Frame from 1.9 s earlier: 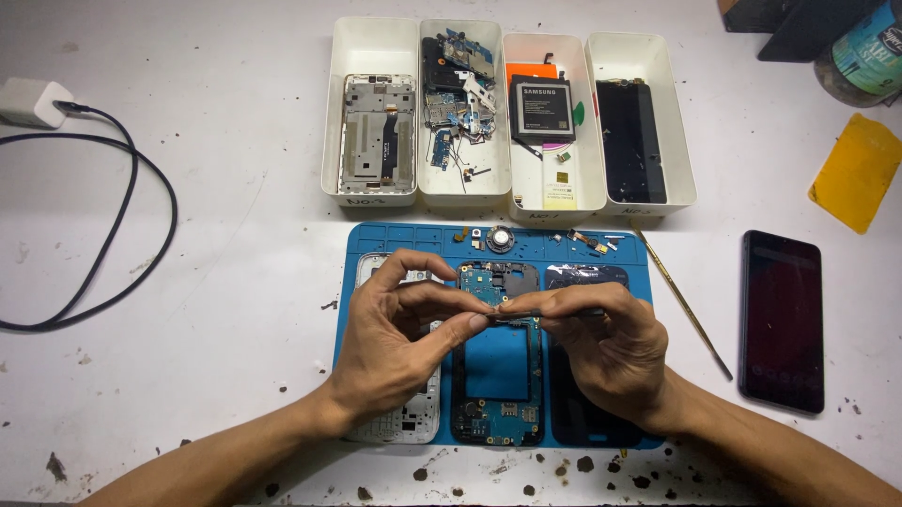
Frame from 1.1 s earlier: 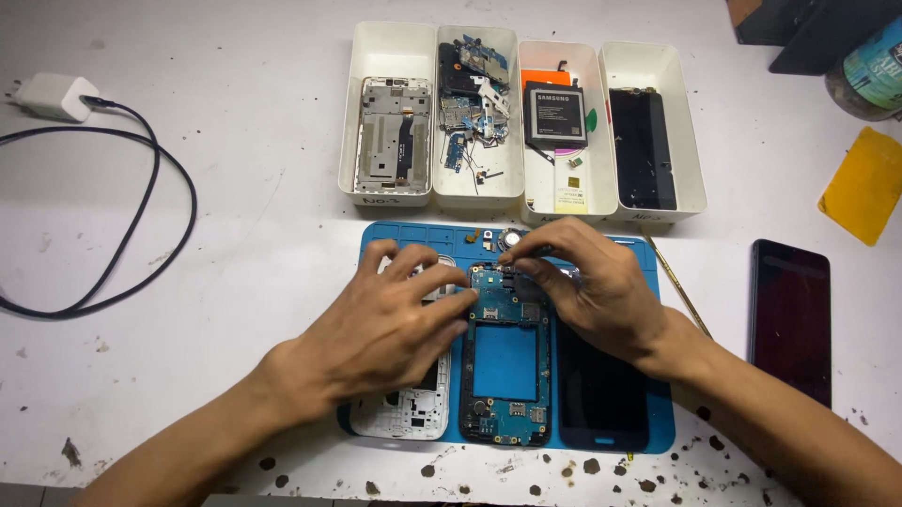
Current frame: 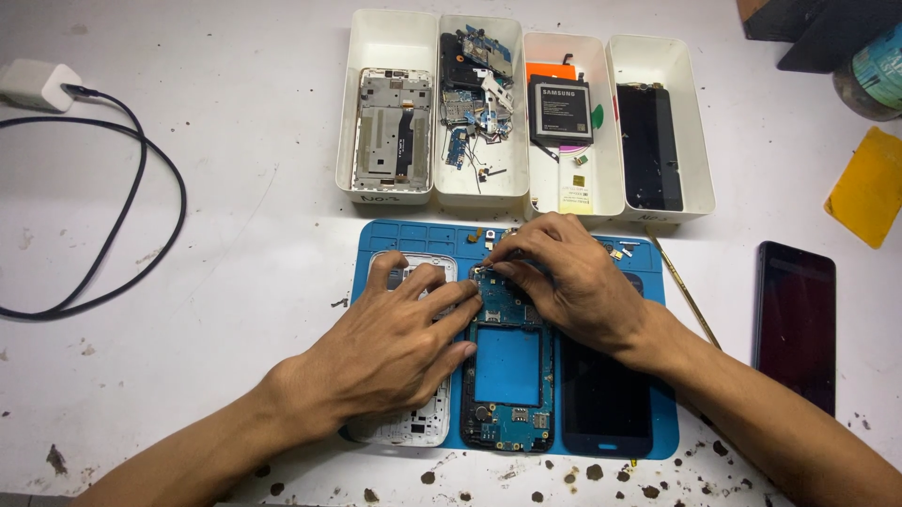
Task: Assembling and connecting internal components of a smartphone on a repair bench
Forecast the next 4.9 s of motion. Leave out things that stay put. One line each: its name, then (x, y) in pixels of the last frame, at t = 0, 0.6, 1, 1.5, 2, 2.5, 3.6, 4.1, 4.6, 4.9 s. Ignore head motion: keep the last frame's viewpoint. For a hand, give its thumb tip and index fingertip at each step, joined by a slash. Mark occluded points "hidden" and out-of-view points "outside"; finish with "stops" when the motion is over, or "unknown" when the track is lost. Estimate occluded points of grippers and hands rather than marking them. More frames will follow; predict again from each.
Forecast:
right hand: (501, 269)/(491, 257) (497, 268)/(488, 257) (497, 266)/(488, 258) (486, 269)/(483, 257) (483, 270)/(483, 260) (491, 269)/(465, 238) (490, 262)/(460, 238) (483, 259)/(476, 249) (493, 263)/(468, 238) (498, 260)/(467, 238)

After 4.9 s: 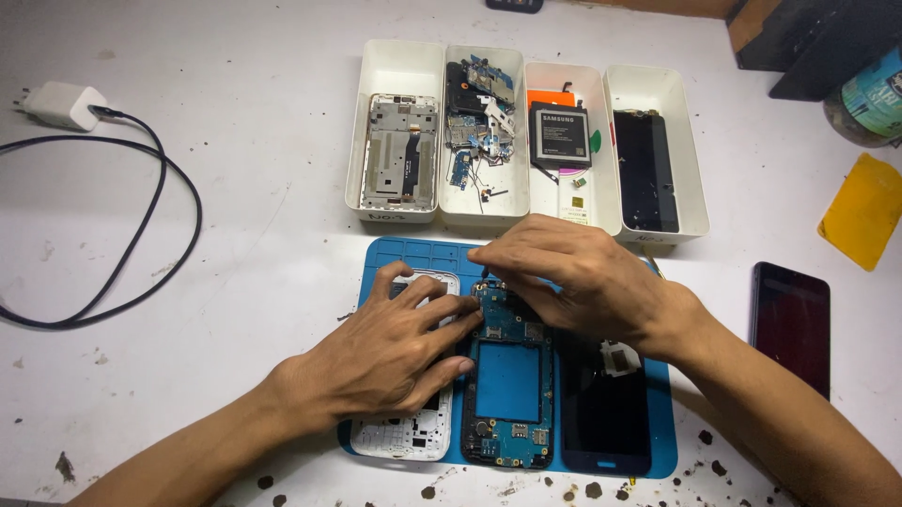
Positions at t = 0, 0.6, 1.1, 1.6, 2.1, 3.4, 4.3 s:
left hand: (470, 366)/(481, 317) (470, 365)/(480, 317) (468, 365)/(481, 317) (473, 366)/(481, 317) (471, 366)/(482, 317) (475, 286)/(487, 245) (487, 285)/(478, 242)
right hand: (499, 277)/(470, 256) (501, 276)/(478, 258) (492, 281)/(491, 262) (499, 282)/(476, 262) (481, 279)/(487, 269) (487, 284)/(476, 273) (492, 293)/(470, 264)

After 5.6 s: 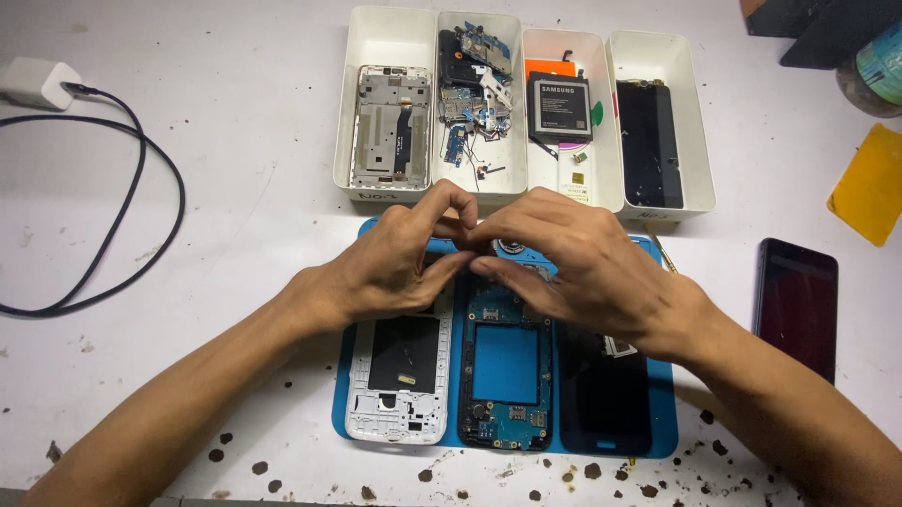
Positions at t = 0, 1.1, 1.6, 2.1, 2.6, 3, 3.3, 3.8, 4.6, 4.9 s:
left hand: (469, 261)/(472, 224) (486, 263)/(474, 217) (475, 264)/(479, 227) (467, 267)/(477, 233) (436, 311)/(466, 287) (442, 309)/(471, 284) (441, 308)/(473, 283) (445, 311)/(475, 283) (424, 310)/(474, 278) (390, 316)/(476, 281)
right hand: (479, 276)/(469, 241) (484, 254)/(490, 248) (480, 245)/(507, 261) (484, 269)/(472, 238) (492, 242)/(486, 223) (489, 243)/(483, 228) (488, 245)/(482, 228) (486, 245)/(481, 230) (474, 260)/(485, 258) (483, 262)/(474, 256)

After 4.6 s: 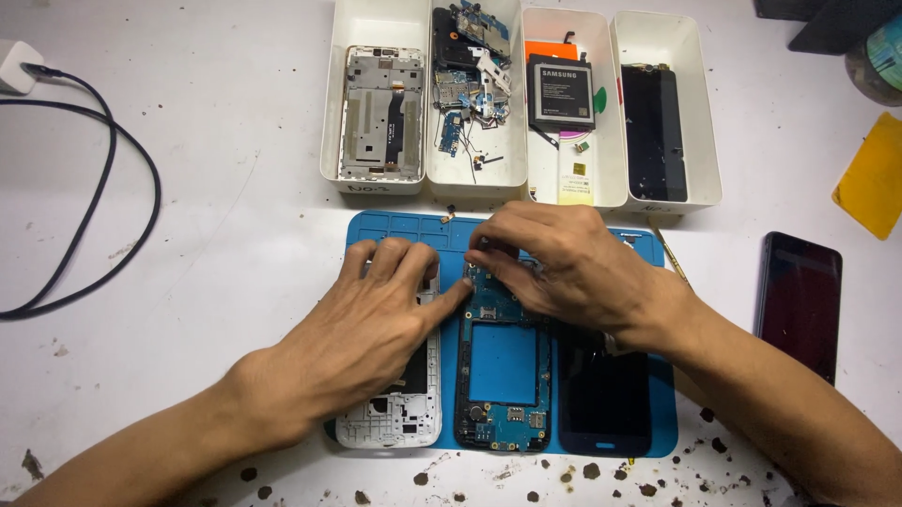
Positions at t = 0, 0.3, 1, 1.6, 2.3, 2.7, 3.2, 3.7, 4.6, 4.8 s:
left hand: (418, 309)/(469, 275) (382, 315)/(472, 277) (424, 314)/(471, 275) (416, 318)/(470, 278) (409, 324)/(472, 279) (460, 268)/(466, 212) (466, 263)/(489, 209) (493, 273)/(477, 215) (485, 262)/(467, 198) (489, 263)/(467, 199)
right hand: (471, 258)/(482, 256) (480, 260)/(470, 254) (475, 260)/(477, 253) (473, 259)/(462, 238) (489, 261)/(451, 212) (496, 256)/(464, 223) (492, 273)/(450, 242) (481, 267)/(468, 236) stops

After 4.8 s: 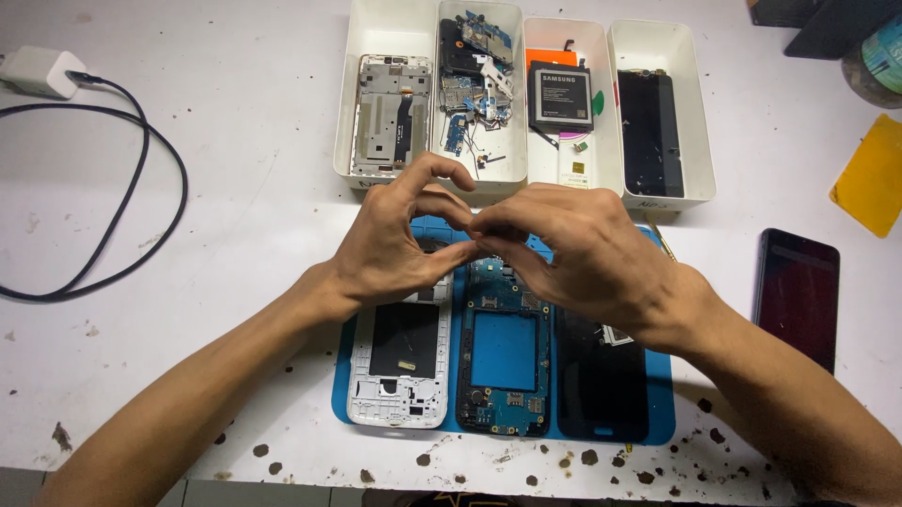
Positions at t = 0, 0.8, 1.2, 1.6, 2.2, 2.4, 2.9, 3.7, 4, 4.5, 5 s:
small thin black flex cable: (474, 237) (477, 238) (481, 238) (490, 232) (483, 236) (486, 235) (488, 228) (483, 237) (482, 234) (494, 232) (593, 234)
left hand: (490, 251)/(470, 190) (487, 258)/(485, 181) (483, 259)/(487, 194) (485, 255)/(483, 194) (481, 251)/(490, 218) (477, 248)/(495, 225) (486, 245)/(491, 227) (476, 248)/(488, 208) (488, 254)/(484, 207) (442, 218)/(460, 205) (394, 236)/(405, 212)
right hand: (482, 252)/(470, 222) (483, 250)/(489, 231) (497, 255)/(467, 222) (494, 233)/(488, 205) (486, 252)/(479, 223) (494, 244)/(474, 212) (485, 241)/(479, 211) (496, 250)/(466, 221) (483, 249)/(475, 220) (509, 229)/(497, 205) (609, 247)/(616, 226)

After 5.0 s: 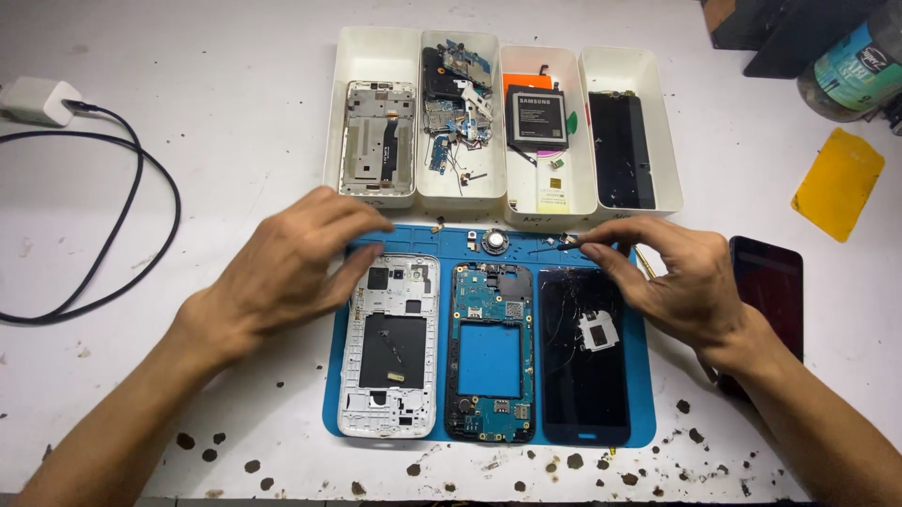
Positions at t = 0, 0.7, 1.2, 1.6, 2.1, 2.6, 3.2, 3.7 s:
small thin black flex cable: (568, 245) (548, 248) (536, 245) (529, 246) (529, 246) hidden hidden hidden
left hand: (380, 251)/(391, 228) (378, 283)/(395, 253) (334, 242)/(356, 215) (369, 294)/(377, 251) (374, 269)/(371, 258) stops
right hand: (584, 257)/(589, 237) (560, 285)/(524, 250) (562, 286)/(525, 244) (565, 258)/(542, 238) (543, 255)/(545, 244) (449, 228)/(440, 222) (448, 231)/(443, 223) (444, 236)/(443, 224)

